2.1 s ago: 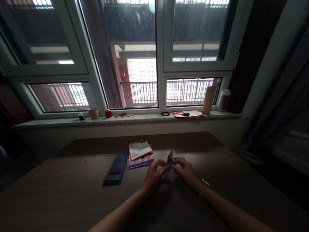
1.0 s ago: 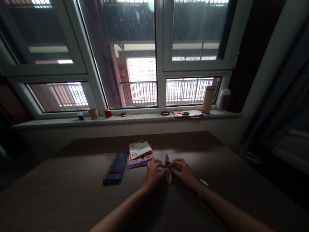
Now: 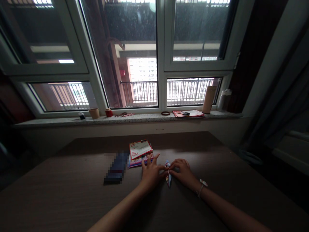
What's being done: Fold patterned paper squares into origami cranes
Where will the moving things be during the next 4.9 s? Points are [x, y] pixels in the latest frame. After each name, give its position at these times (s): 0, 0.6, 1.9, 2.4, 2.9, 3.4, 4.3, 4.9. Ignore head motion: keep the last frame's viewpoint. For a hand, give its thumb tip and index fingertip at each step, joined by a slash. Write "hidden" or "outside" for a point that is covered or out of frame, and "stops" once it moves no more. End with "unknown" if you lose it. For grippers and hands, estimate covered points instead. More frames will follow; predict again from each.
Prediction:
folded patterned origami paper: [168, 174] [169, 173] [168, 173] [167, 168] [167, 166] [167, 166] [172, 167] [170, 167]
left hand: [167, 173]/[168, 169] [168, 171]/[168, 164] [163, 164]/[165, 159] [163, 166]/[162, 165] [163, 167]/[161, 166] [163, 167]/[162, 164] [170, 176]/[171, 170] [169, 172]/[169, 169]
right hand: [170, 171]/[170, 171] [170, 168]/[170, 170] [169, 170]/[168, 170] [170, 169]/[169, 169] [172, 167]/[170, 166] [171, 167]/[170, 167] [176, 163]/[175, 163] [172, 168]/[171, 164]

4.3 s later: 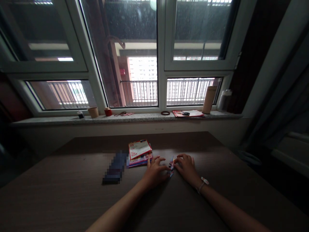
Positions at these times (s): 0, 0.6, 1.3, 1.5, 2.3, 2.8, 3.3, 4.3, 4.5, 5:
left hand: [169, 176]/[170, 170] [168, 172]/[168, 170] [167, 171]/[168, 168] [167, 172]/[167, 167] [169, 172]/[167, 164] [169, 172]/[167, 161] [167, 173]/[169, 167] [157, 177]/[164, 173] [159, 179]/[165, 173] [164, 185]/[168, 172]
right hand: [175, 164]/[174, 163] [171, 168]/[171, 165] [171, 168]/[171, 165] [171, 168]/[172, 166] [171, 168]/[171, 167] [171, 167]/[170, 164] [171, 169]/[172, 168] [172, 176]/[165, 168] stops

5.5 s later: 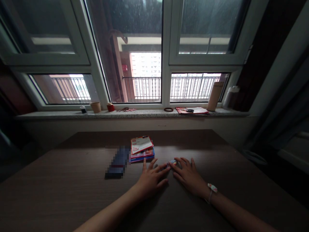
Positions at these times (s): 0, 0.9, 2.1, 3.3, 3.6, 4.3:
right hand: [175, 174]/[169, 163] [179, 165]/[174, 158] [176, 168]/[171, 161] [180, 164]/[177, 159] [181, 163]/[179, 156] [175, 170]/[170, 162]

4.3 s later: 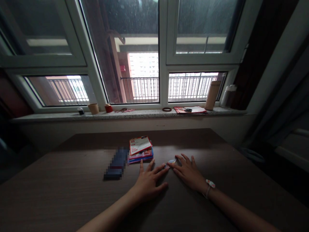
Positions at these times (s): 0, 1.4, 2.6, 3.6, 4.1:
folded patterned origami paper: [170, 164] [170, 164] [167, 164] [168, 173] [168, 173]
left hand: [168, 185]/[170, 168] [168, 185]/[170, 168] [168, 186]/[169, 168] [165, 180]/[168, 171] [165, 176]/[168, 174]
right hand: [174, 170]/[169, 162] [174, 171]/[168, 164] [179, 163]/[177, 155] [174, 171]/[166, 170] [173, 173]/[169, 173]

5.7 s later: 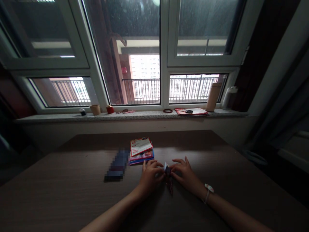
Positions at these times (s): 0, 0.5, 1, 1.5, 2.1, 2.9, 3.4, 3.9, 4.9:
left hand: [164, 174]/[166, 175] [164, 174]/[165, 174] [165, 175]/[165, 175] [165, 175]/[165, 173] [163, 174]/[162, 168] [165, 175]/[163, 173] [165, 176]/[167, 172] stops

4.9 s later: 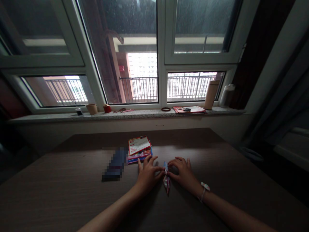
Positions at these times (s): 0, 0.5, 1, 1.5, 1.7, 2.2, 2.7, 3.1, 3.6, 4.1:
left hand: [163, 173]/[165, 170] [163, 174]/[165, 168] [165, 173]/[165, 166] [165, 173]/[166, 165] [165, 173]/[166, 164] [165, 173]/[165, 164] [165, 173]/[166, 165] [165, 173]/[166, 164] [165, 173]/[164, 163] [165, 172]/[162, 158]

